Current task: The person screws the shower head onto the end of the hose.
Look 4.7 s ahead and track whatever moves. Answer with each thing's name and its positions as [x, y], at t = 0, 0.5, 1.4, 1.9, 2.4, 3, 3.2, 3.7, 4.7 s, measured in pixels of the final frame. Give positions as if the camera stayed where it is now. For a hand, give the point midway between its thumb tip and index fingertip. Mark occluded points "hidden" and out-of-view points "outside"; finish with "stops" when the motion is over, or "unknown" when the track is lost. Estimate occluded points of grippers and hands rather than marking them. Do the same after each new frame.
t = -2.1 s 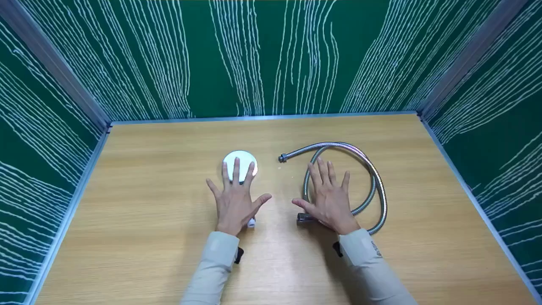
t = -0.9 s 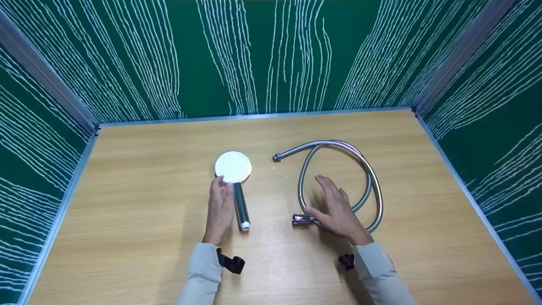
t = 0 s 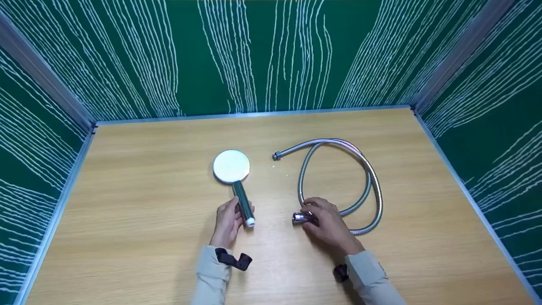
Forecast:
chrome shower head with white face: [235, 180] [236, 180] [230, 191] [230, 199] [222, 212] [222, 213] [220, 214] [217, 216] [216, 219]
left hand: [249, 196] [253, 196] [255, 200] [257, 206] [257, 210] [256, 213] stops
right hand: [313, 217] [313, 216] [311, 221] [309, 221] [305, 223] [301, 224] [299, 224] [296, 224] [294, 223]

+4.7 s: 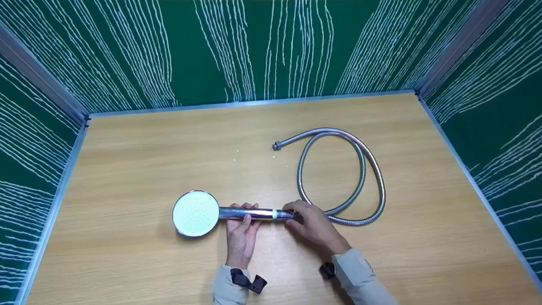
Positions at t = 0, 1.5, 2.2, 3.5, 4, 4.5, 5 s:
chrome shower head with white face: [216, 213] [218, 216] [218, 216] [218, 216] [218, 214] [218, 202] [218, 199]
left hand: [256, 209] [257, 210] [257, 209] [257, 209] [257, 207] [256, 196] [256, 193]
right hand: [296, 215] [296, 214] [295, 212] [296, 213] [299, 212] [296, 199] [296, 197]

